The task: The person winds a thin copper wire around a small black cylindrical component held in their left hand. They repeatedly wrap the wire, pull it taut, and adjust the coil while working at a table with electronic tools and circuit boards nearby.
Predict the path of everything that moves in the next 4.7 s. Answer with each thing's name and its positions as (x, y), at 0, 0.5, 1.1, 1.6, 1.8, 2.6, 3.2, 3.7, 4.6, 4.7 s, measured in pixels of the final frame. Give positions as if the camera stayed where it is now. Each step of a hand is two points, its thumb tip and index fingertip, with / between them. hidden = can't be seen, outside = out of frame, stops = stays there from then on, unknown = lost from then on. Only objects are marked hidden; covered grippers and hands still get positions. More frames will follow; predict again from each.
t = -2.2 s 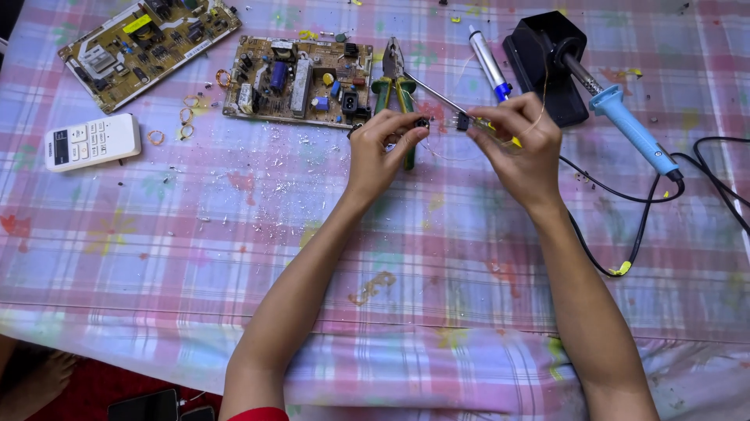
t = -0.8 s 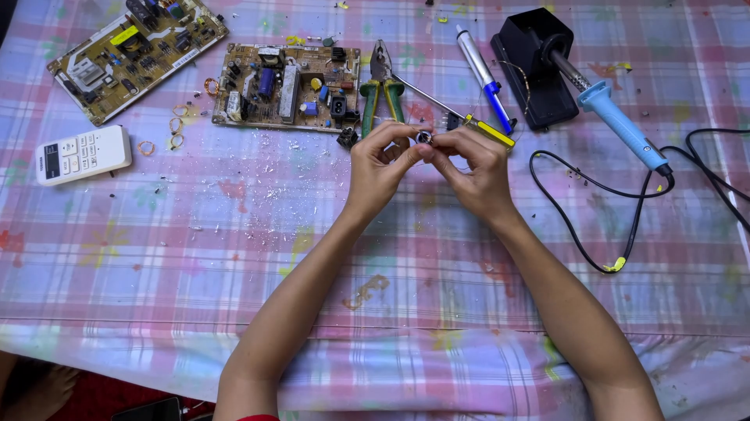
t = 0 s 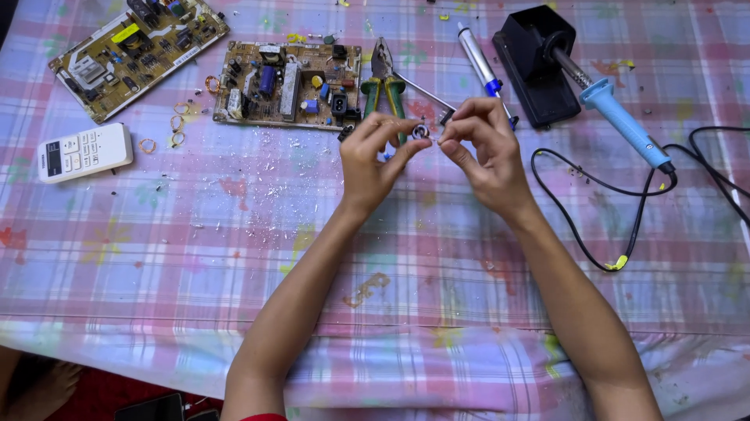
small black ring core: (421, 132) (414, 130) (407, 124) (404, 125) (398, 121) (389, 118) (364, 102) (380, 109) (411, 122) (414, 122)
long thin copper wire: (438, 141) (435, 142) (470, 171) (476, 225) (533, 229) (541, 126) (488, 130) (519, 114) (416, 238) (425, 258)
left hand: (428, 140)/(421, 126) (419, 136)/(413, 122) (415, 130)/(408, 116) (410, 128)/(404, 113) (406, 128)/(398, 116) (396, 121)/(387, 112) (377, 107)/(367, 96) (352, 99)/(357, 93) (416, 131)/(415, 107) (417, 131)/(416, 106)
right hand: (443, 138)/(442, 140) (443, 148)/(437, 155) (462, 144)/(454, 167) (428, 167)/(430, 155) (467, 143)/(458, 149) (645, 93)/(627, 98) (625, 124)/(615, 116) unknown

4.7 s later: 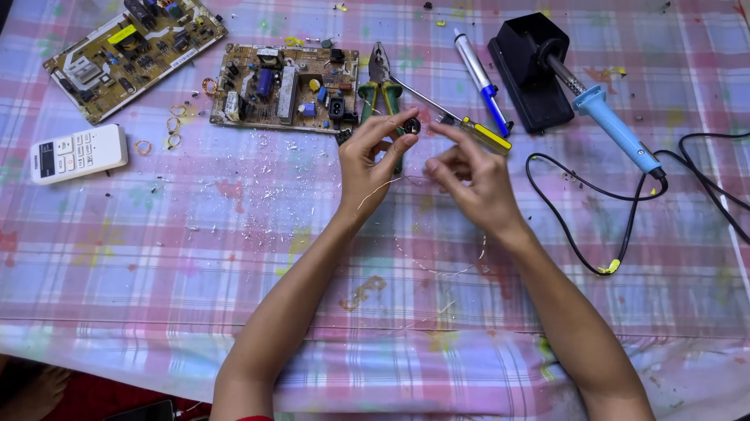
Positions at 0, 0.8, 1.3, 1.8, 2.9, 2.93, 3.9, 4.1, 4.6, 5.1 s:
small black ring core: (411, 125) (432, 146) (411, 132) (407, 130) (373, 113) (369, 113) (422, 141) (410, 130) (403, 130) (395, 128)
long thin copper wire: (422, 260) (485, 233) (452, 156) (467, 151) (460, 150) (459, 143) (418, 170) (444, 167) (475, 177) (507, 147)
left hand: (414, 134)/(413, 109) (434, 154)/(432, 136) (418, 139)/(415, 123) (419, 139)/(413, 119) (384, 119)/(369, 101) (381, 117)/(366, 103) (427, 148)/(422, 130) (419, 137)/(412, 127) (412, 134)/(404, 123) (403, 130)/(396, 120)
right hand: (431, 164)/(432, 124) (437, 154)/(446, 138) (441, 154)/(438, 145) (438, 157)/(434, 145) (529, 119)/(514, 103) (552, 124)/(536, 106) (439, 180)/(423, 182) (487, 171)/(469, 169) (559, 157)/(526, 149) (569, 154)/(556, 155)

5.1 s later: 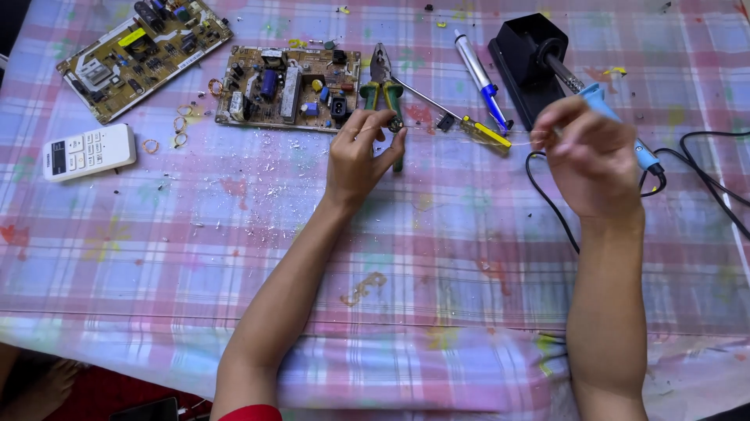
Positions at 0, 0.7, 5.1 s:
small black ring core: (395, 125) (406, 129) (381, 99)
long thin copper wire: (504, 143) (555, 137) hidden
left hand: (402, 128)/(396, 117) (412, 131)/(404, 117) (387, 111)/(380, 87)
right hand: (564, 149)/(552, 149) outside/(718, 69) (516, 219)/(519, 217)

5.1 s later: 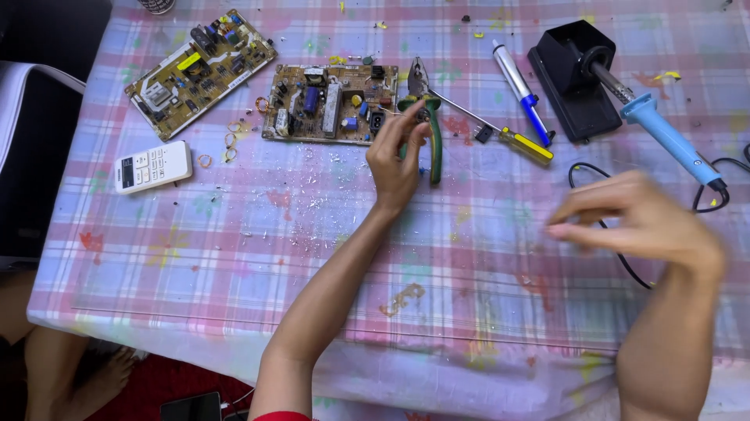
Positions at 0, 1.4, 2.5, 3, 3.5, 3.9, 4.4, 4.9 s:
small black ring core: (421, 115) (484, 160) (478, 159) (438, 136) (471, 151) (469, 147) (451, 144) (407, 122)
long thin copper wire: hidden (570, 210) (548, 228) (490, 144) (475, 175) (476, 182) (466, 193) (440, 239)
left hand: (426, 126)/(420, 104) (487, 166)/(485, 149) (480, 168)/(478, 149) (441, 140)/(436, 124) (470, 156)/(474, 148) (464, 156)/(470, 148) (451, 148)/(451, 135) (415, 132)/(407, 113)
right hand: (560, 235)/(562, 232) (488, 167)/(489, 160) (480, 170)/(481, 163) (522, 145)/(523, 138) (476, 174)/(476, 173) (467, 187)/(474, 188) (469, 203)/(468, 204) (456, 254)/(454, 257)

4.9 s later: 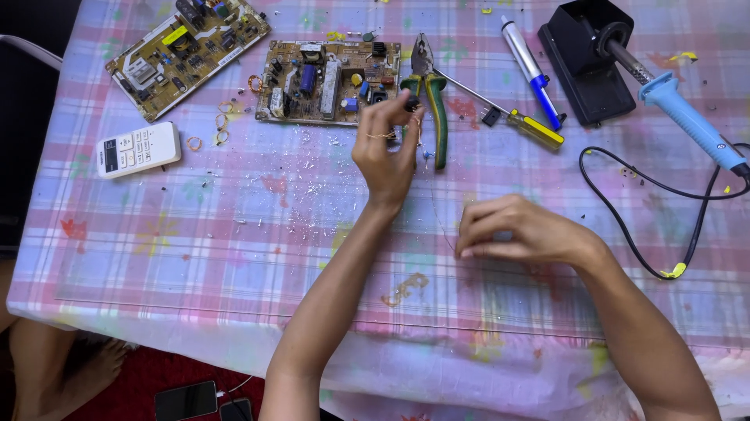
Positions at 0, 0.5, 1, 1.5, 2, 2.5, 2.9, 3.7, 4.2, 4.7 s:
small black ring core: (411, 103) (477, 143) (406, 95) (407, 97) (401, 98) (396, 98) (412, 101) (472, 140) (429, 106) (457, 126)
long thin copper wire: (445, 228) (464, 196) (594, 203) (393, 130) (520, 129) (583, 218) (395, 148) (500, 216) (473, 153) (487, 196)
left hand: (420, 113)/(412, 93) (475, 144)/(476, 132) (408, 105)/(404, 84) (412, 107)/(405, 87) (439, 119)/(440, 98) (401, 103)/(395, 87) (418, 110)/(409, 91) (473, 141)/(480, 132) (433, 116)/(430, 97) (464, 137)/(456, 114)
right hand: (462, 243)/(460, 247) (472, 192)/(468, 177) (691, 152)/(687, 145) (627, 109)/(748, 79) (564, 136)/(548, 144) (685, 108)/(659, 113) (585, 150)/(582, 130) (527, 140)/(519, 130) (469, 192)/(464, 183) (489, 159)/(485, 142)

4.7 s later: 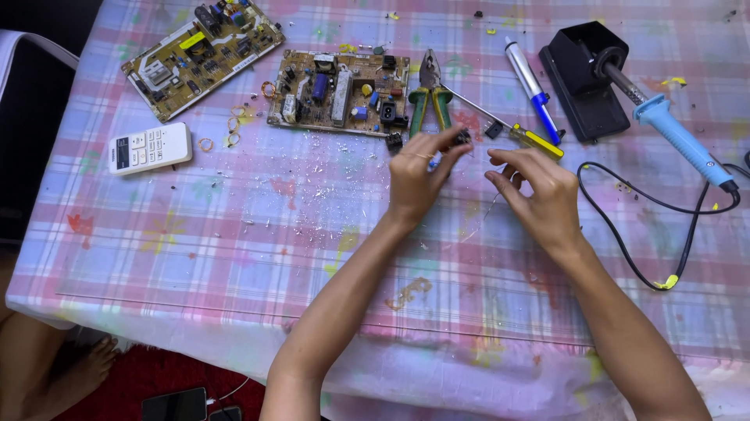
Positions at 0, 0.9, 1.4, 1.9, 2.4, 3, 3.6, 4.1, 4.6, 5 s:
small black ring core: (463, 137) (473, 143) (476, 143) (490, 162) (474, 146) (427, 112) (443, 121) (448, 125) stops
long thin copper wire: (490, 205) (476, 226) (480, 221) (489, 223) (482, 221) (512, 166) (489, 194) (488, 195) (481, 186) (480, 186)
left hand: (469, 147)/(463, 126) (469, 144)/(475, 139) (477, 148)/(474, 130) (496, 174)/(489, 151) (485, 155)/(479, 129) (435, 120)/(432, 100) (447, 131)/(444, 110) (454, 135)/(455, 114) stops
right hand: (492, 169)/(489, 153) (487, 165)/(484, 160) (493, 163)/(489, 157) (497, 164)/(501, 155) (488, 165)/(488, 153) (501, 163)/(503, 140) (509, 169)/(506, 153) (523, 156)/(501, 156) (488, 174)/(478, 171) (488, 176)/(478, 174)

